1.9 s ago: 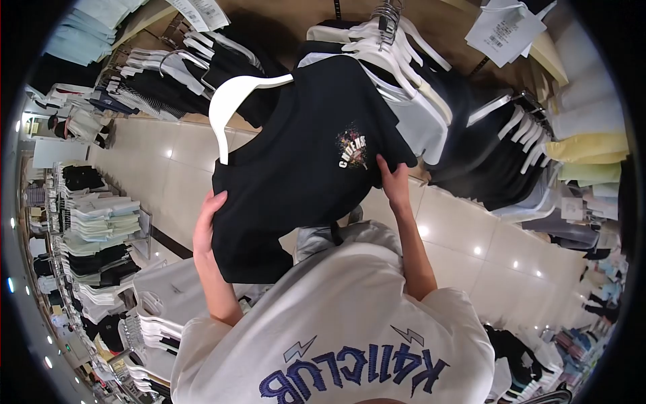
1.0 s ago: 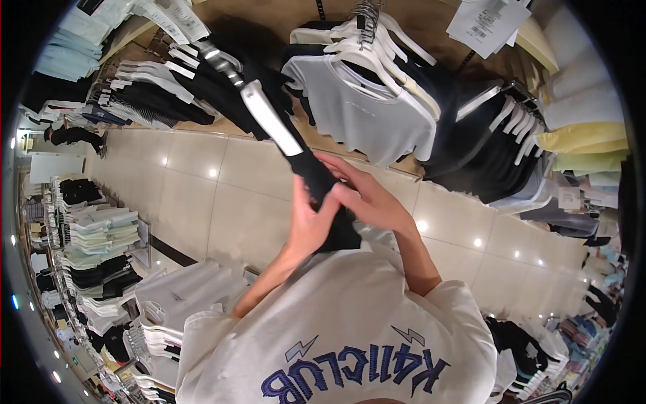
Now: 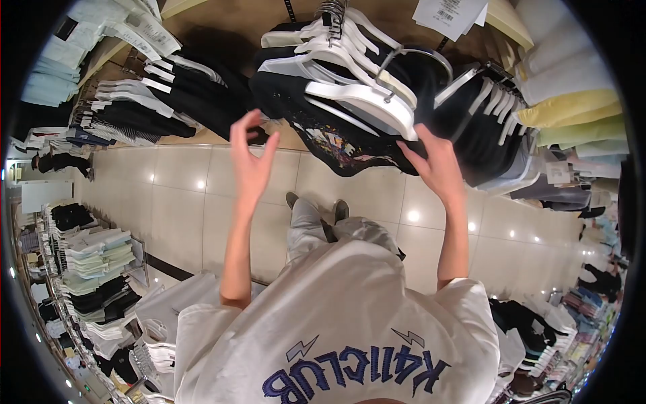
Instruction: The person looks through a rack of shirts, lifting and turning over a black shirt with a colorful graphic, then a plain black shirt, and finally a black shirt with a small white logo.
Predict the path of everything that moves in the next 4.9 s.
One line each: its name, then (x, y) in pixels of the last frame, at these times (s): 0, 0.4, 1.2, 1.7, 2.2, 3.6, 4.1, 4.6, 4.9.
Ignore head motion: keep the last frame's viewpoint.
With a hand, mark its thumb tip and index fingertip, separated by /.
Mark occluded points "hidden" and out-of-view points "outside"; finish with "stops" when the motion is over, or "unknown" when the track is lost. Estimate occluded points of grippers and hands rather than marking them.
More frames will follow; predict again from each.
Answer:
black T-shirt with colorful splatter graphic on white hanger: (338, 136) (344, 142) (344, 156) (323, 153) (281, 146) (289, 123) (287, 97) (287, 93) (284, 91)
left hand: (281, 136)/(267, 115) (285, 112)/(267, 77) (266, 119)/(245, 111) (241, 130)/(218, 123) (208, 132)/(185, 123) (239, 154)/(262, 144) (232, 173)/(255, 158) (255, 176)/(270, 169) (247, 159)/(254, 152)
right hand: (401, 145)/(413, 134) (407, 157)/(420, 143) (426, 158)/(436, 146) (412, 147)/(428, 141) (386, 126)/(401, 119) (418, 83)/(435, 89) (437, 63)/(451, 74) (408, 64)/(423, 64) (402, 64)/(416, 78)

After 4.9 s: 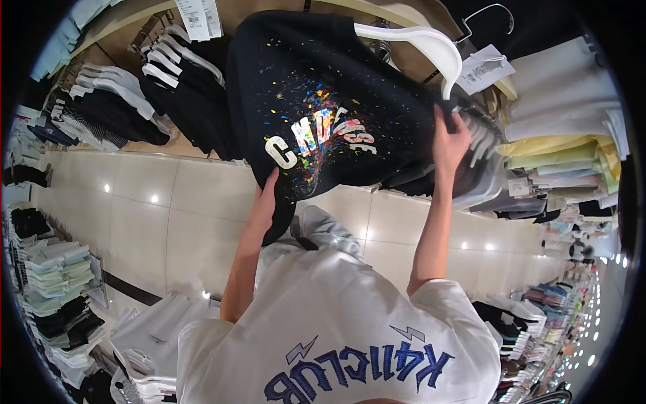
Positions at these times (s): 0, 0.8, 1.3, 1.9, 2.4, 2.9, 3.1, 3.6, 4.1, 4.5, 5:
black T-shirt with colorful splatter graphic on white hanger: (328, 109) (316, 107) (385, 132) (422, 173) (413, 183) (426, 207) (426, 214) (423, 212) (409, 207) (386, 202) (384, 243)
left hand: (272, 170)/(270, 164) (266, 168)/(265, 162) (336, 206)/(331, 189) (345, 230)/(351, 212) (317, 192)/(313, 181) (316, 189)/(314, 169) (306, 182)/(304, 173) (298, 172)/(301, 155) (292, 176)/(295, 170) (270, 175)/(275, 176) (274, 222)/(278, 202)
right hand: (437, 108)/(441, 119) (427, 116)/(428, 118) (386, 130)/(374, 120) (362, 107)/(355, 112) (356, 130)/(351, 130) (385, 150)/(380, 148) (406, 157)/(402, 156) (395, 160)/(393, 158) (373, 156)/(368, 153) (340, 153)/(335, 154) (331, 191)/(329, 188)

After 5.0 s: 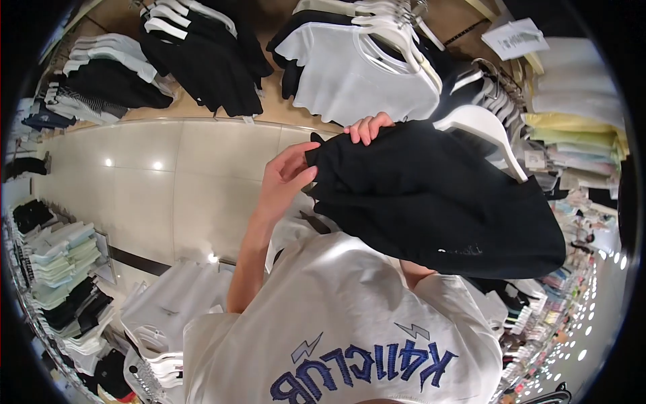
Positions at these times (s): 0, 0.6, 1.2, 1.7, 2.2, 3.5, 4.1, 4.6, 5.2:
black T-shirt with colorful splatter graphic on white hanger: (434, 197) (439, 217) (349, 156) (376, 111) (376, 98) (348, 75) (354, 67) (356, 71) (370, 81)
left hand: (314, 172)/(319, 150) (323, 159)/(319, 167) (303, 101)/(347, 102) (323, 102)/(310, 89) (330, 93)/(306, 82) (225, 42)/(201, 51) (240, 38)/(204, 48) (251, 59)/(231, 73) (277, 60)/(250, 76)
right hand: (379, 139)/(376, 136) (372, 155)/(365, 158) (417, 115)/(417, 119) (430, 111)/(441, 110) (429, 99)/(443, 92) (417, 119)/(402, 116) (417, 125)/(413, 120) (410, 113)/(404, 111) (454, 84)/(481, 67)

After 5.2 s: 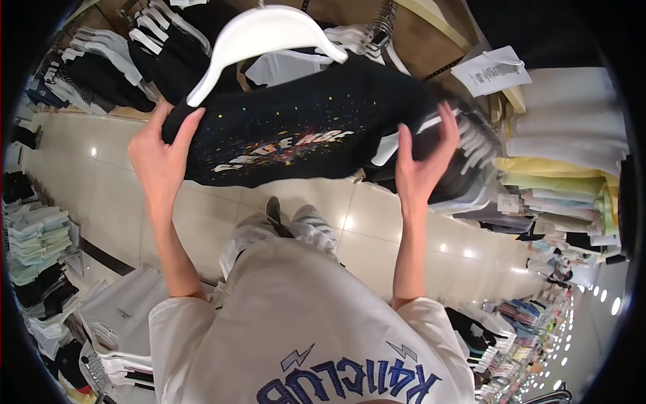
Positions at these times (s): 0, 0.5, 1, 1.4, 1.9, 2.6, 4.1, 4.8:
black T-shirt with colorful splatter graphic on white hanger: (293, 126) (301, 140) (387, 204) (388, 178) (388, 193) (394, 219) (328, 155) (323, 145)
left hand: (195, 106)/(175, 120) (237, 161)/(209, 139) (312, 243)/(317, 203) (329, 236)/(328, 217) (268, 138)/(254, 105) (271, 152)/(268, 143) (214, 122)/(198, 126) (216, 123)/(196, 132)
right hand: (397, 128)/(435, 108) (383, 123)/(391, 120) (380, 117)/(380, 118) (373, 103)/(369, 105) (395, 123)/(389, 126) (355, 157)/(354, 156) (412, 191)/(395, 175) (385, 186)/(381, 185)

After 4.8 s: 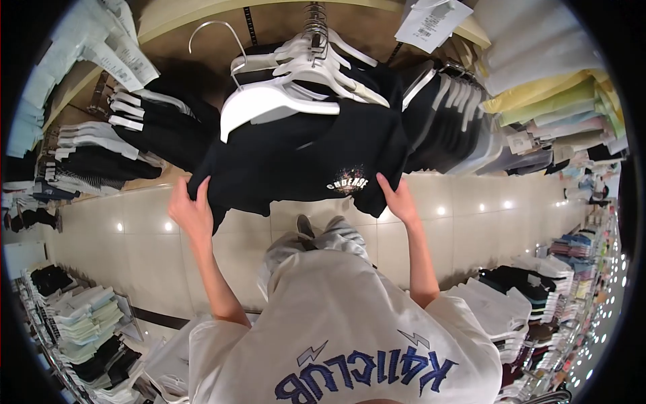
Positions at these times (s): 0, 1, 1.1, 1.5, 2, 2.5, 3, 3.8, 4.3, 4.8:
black T-shirt with colorful splatter graphic on white hanger: (303, 160) (306, 165) (302, 158) (302, 146) (289, 126) (292, 132) (292, 136) (294, 133) (294, 133) (293, 125)
black T-shirt with small white logo on white hanger: hidden hidden hidden hidden hidden hidden (358, 107) (353, 101) (381, 114) (428, 129)
left hand: (204, 176)/(191, 190) (241, 138)/(227, 137) (243, 126)/(229, 126) (257, 115)/(245, 109) (348, 117)/(337, 123) (348, 114)/(340, 125) (352, 109)/(345, 112) (350, 106)/(347, 114) (347, 105)/(342, 114) (345, 100)/(337, 108)
right hand: (380, 174)/(377, 174) (382, 157)/(395, 158) (379, 146)/(393, 148) (373, 141)/(384, 140) (361, 151)/(364, 141) (388, 126)/(387, 113) (376, 125)/(370, 111) (354, 103)/(356, 101) (402, 123)/(408, 120) (471, 152)/(478, 134)

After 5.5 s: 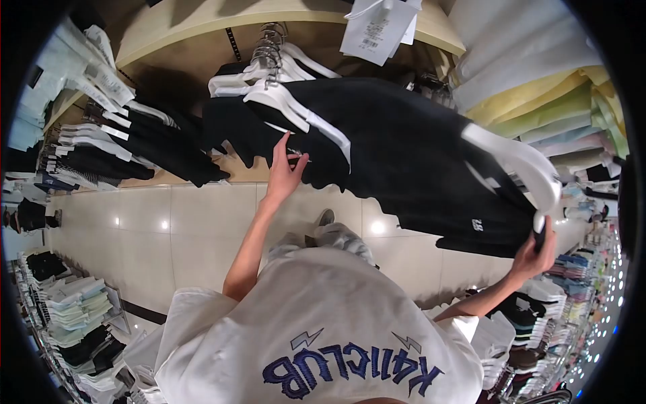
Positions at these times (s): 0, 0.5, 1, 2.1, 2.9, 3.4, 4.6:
black T-shirt with small white logo on white hanger: (424, 167) (432, 186) (272, 160) (261, 194) (249, 200) (240, 204) (217, 181)
left hand: (305, 156)/(288, 135) (283, 191)/(297, 187) (251, 217)/(267, 209) (258, 239)/(274, 231) (259, 243)/(275, 234) (257, 244)/(274, 234) (159, 243)/(165, 227)
right hand: (535, 225)/(547, 212) (563, 266)/(572, 260) (430, 168)/(437, 157) (348, 154)/(360, 156) (324, 154)/(338, 153) (309, 158)/(324, 154) (352, 147)/(367, 156)

